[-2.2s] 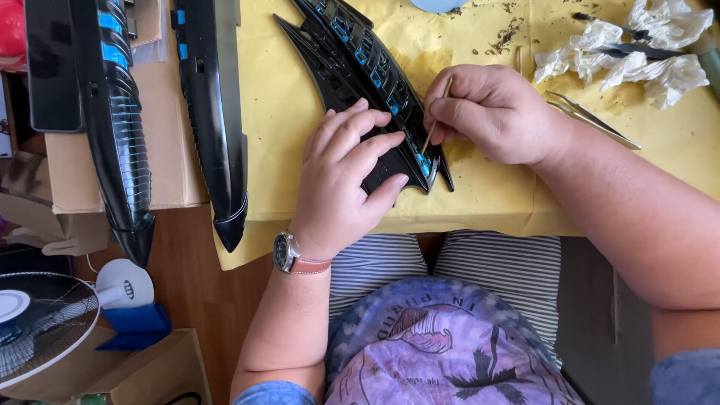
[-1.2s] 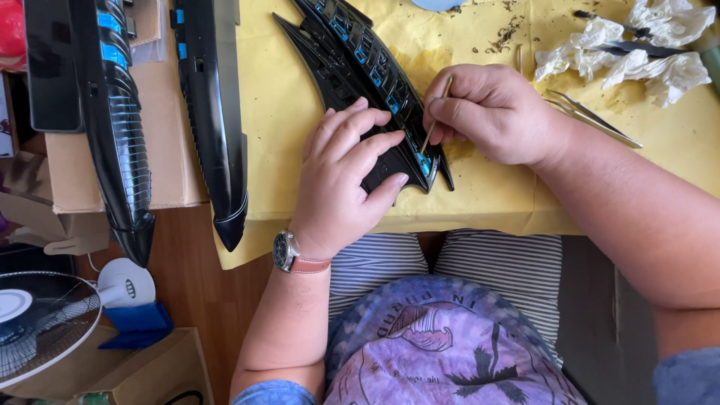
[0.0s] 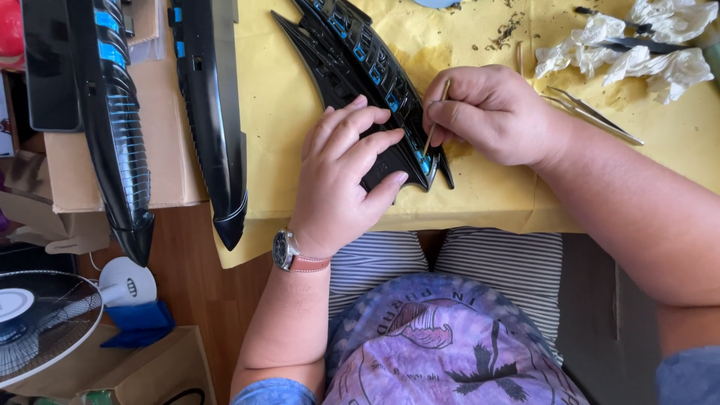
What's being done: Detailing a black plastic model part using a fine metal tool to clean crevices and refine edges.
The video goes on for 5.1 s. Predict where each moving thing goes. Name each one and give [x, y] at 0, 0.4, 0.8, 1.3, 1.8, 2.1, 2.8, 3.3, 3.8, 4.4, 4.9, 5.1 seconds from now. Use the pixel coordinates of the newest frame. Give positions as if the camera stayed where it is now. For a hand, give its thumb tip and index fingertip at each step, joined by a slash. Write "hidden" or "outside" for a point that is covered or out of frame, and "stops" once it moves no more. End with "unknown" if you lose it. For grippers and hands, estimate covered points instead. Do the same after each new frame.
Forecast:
thin wooden toothpick tool: [436, 117] [436, 116] [435, 120] [464, 71] [498, 11] [441, 109] [438, 119] stops

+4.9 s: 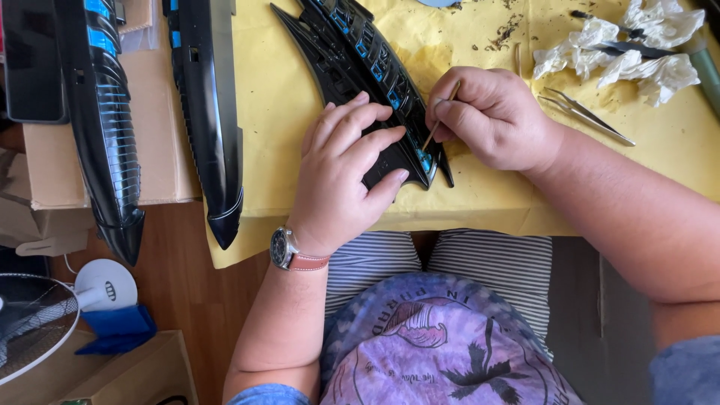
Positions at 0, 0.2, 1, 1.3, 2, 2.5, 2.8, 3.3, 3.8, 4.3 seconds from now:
thin wooden toothpick tool: [441, 116] [442, 117] [450, 128] stops
right hand: [437, 105]/[432, 123] [436, 106]/[433, 124] [437, 135]/[433, 142] stops

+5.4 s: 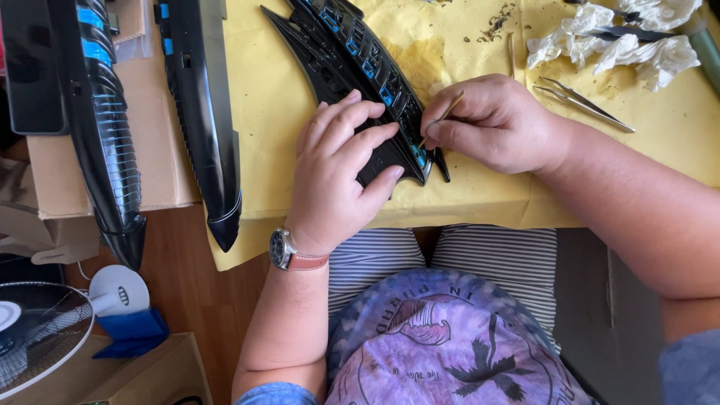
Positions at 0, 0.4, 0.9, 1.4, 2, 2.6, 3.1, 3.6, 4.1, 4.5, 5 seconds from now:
thin wooden toothpick tool: [441, 119] [442, 121] [441, 124] [464, 72] [444, 114] stops
right hand: [431, 132]/[426, 137] [430, 132]/[426, 138] [430, 132]/[428, 139] [453, 79]/[439, 97] [444, 116]/[428, 125] [438, 122]/[427, 134] [438, 123]/[426, 134] [437, 121]/[424, 133] [438, 124]/[428, 136] [435, 124]/[426, 134] [436, 119]/[425, 130]

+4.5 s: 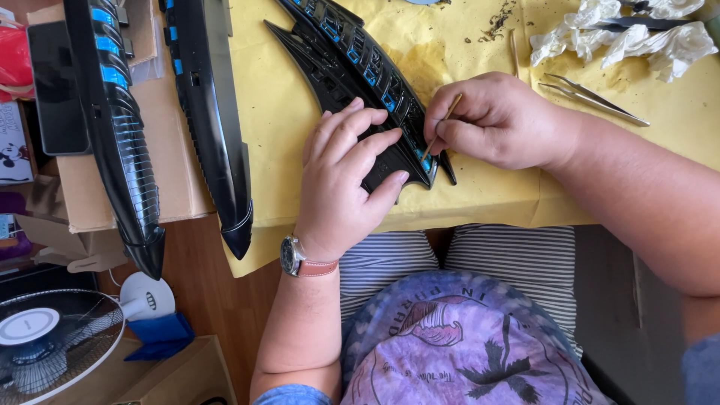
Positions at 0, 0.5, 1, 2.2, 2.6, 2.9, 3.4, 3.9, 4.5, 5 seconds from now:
right hand: [437, 127]/[428, 138] [438, 122]/[427, 134] [438, 126]/[431, 139] [443, 123]/[434, 136] [441, 124]/[432, 137] [439, 123]/[431, 134] [439, 123]/[431, 136] [440, 124]/[432, 136] [443, 112]/[432, 124] [440, 112]/[431, 123]

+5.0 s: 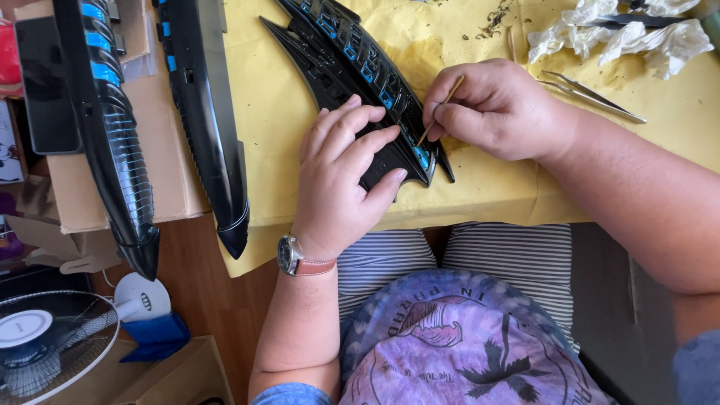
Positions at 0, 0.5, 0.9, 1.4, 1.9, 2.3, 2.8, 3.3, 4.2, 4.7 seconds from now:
thin wooden toothpick tool: [441, 110] [441, 145] [428, 150] [429, 151] [430, 157] [424, 147] [423, 143] [424, 144] [419, 137] [418, 128]
right hand: [436, 108]/[427, 120] [449, 150]/[448, 150] [448, 154]/[442, 155] [444, 158]/[439, 162] [444, 164]/[439, 164] [438, 155]/[433, 157] [440, 154]/[439, 171] [441, 154]/[439, 168] [435, 145]/[428, 145] [433, 139]/[426, 145]

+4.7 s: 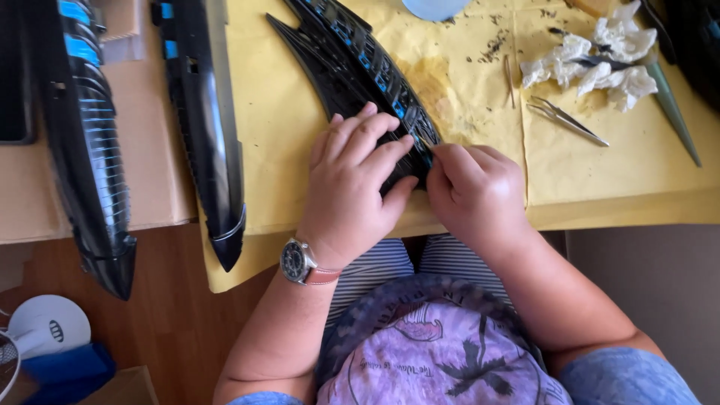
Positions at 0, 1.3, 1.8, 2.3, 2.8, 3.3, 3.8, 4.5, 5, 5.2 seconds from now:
thin wooden toothpick tool: [429, 144] [429, 155] [436, 166] [442, 173] [446, 171] [445, 173] [449, 167] [454, 150] [456, 133] [458, 132]
right hand: [444, 155]/[437, 160] [447, 165]/[445, 175] [450, 168]/[464, 201] [454, 179]/[451, 185] [461, 177]/[455, 180] [462, 176]/[455, 179] [472, 183]/[459, 181] [464, 125]/[455, 143] [443, 137]/[443, 150] [444, 134]/[442, 148]

